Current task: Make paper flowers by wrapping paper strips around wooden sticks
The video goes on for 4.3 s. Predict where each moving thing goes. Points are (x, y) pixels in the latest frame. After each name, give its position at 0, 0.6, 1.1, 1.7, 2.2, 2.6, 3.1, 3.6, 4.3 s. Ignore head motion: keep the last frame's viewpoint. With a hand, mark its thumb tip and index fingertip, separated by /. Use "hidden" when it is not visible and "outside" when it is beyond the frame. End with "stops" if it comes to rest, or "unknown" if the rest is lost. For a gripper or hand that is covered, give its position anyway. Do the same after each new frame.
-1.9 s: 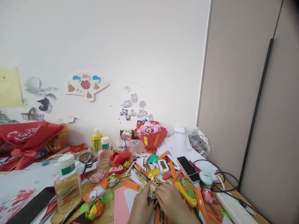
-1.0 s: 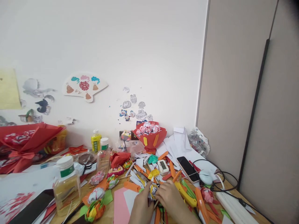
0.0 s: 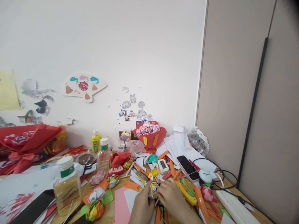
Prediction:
thin wooden stick: (156, 202) (156, 203) (157, 202) (157, 202) (157, 201) (157, 202) (159, 196) (158, 187) (158, 186)
right hand: (159, 191)/(159, 197) (159, 191)/(159, 197) (159, 192)/(158, 198) (158, 191)/(157, 197) (158, 195)/(155, 197) (158, 193)/(157, 196) (160, 188)/(160, 190) (158, 188)/(157, 192) (159, 189)/(157, 194)

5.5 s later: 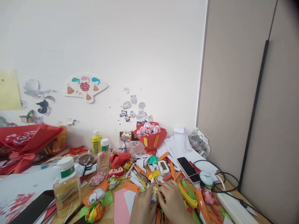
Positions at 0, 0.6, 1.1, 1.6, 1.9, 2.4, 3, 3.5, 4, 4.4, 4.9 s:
right hand: (161, 191)/(160, 197) (161, 192)/(160, 198) (161, 191)/(160, 199) (160, 194)/(158, 201) (158, 194)/(157, 197) (159, 194)/(159, 198) (156, 192)/(160, 204) (159, 193)/(162, 201) (158, 193)/(160, 201) (161, 192)/(160, 200) (161, 192)/(158, 199)

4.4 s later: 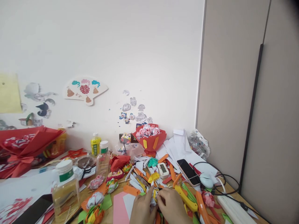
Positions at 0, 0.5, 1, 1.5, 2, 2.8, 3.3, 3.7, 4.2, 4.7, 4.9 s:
left hand: (152, 203)/(154, 187) (151, 204)/(154, 187) (152, 205)/(154, 187) (152, 203)/(154, 186) (152, 203)/(154, 186) (150, 205)/(155, 187) stops

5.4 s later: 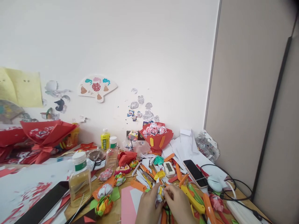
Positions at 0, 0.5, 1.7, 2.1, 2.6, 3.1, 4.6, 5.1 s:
thin wooden stick: (163, 184) (163, 185) (164, 207) stops

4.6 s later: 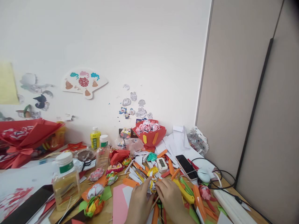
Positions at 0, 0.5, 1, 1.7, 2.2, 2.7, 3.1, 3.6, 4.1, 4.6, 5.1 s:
yellow and white paper flower: (153, 185) (153, 186) (154, 186) (152, 185) (151, 183) (151, 182) (150, 181) (152, 183) (152, 181) (151, 180) (151, 178)
thin wooden stick: (156, 201) (155, 200) (156, 200) (155, 202) (155, 202) (156, 201) (155, 203) (157, 193) (152, 208) (152, 208) (154, 204)
left hand: (148, 194)/(151, 178) (148, 194)/(153, 179) (150, 194)/(154, 179) (150, 192)/(152, 177) (152, 190)/(150, 176) (157, 190)/(150, 175) (155, 187)/(150, 176) (157, 191)/(153, 178) (150, 180)/(153, 186) (147, 177)/(156, 192) (148, 181)/(152, 180)
right hand: (158, 183)/(157, 188) (160, 183)/(158, 189) (159, 183)/(156, 188) (158, 182)/(157, 185) (156, 184)/(157, 188) (162, 176)/(159, 180) (157, 180)/(154, 184) (159, 178)/(158, 185) (157, 184)/(156, 185) (161, 182)/(158, 176) (161, 180)/(159, 178)

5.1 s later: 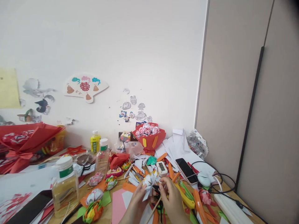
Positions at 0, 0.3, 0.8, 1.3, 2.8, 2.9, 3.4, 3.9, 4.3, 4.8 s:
yellow and white paper flower: (150, 182) (150, 183) (155, 187) (154, 194) (155, 211) (155, 213) (154, 216) (155, 202) (153, 194) (155, 198)
thin wooden stick: (154, 210) (154, 210) (154, 209) (153, 215) (160, 220) (161, 222) (160, 223) (159, 222) (161, 216) (160, 219)
left hand: (148, 185)/(151, 184) (154, 191)/(149, 178) (150, 184)/(149, 182) (148, 185)/(150, 184) (154, 196)/(151, 200) (154, 199)/(152, 201) (152, 203)/(152, 205) (153, 206)/(156, 192) (155, 207)/(156, 184) (155, 211)/(159, 190)
right hand: (160, 185)/(158, 183) (159, 183)/(159, 182) (162, 179)/(161, 180) (159, 182)/(158, 182) (158, 201)/(155, 197) (157, 201)/(156, 199) (156, 203)/(154, 203) (158, 194)/(155, 192) (158, 186)/(155, 185) (161, 190)/(153, 186)

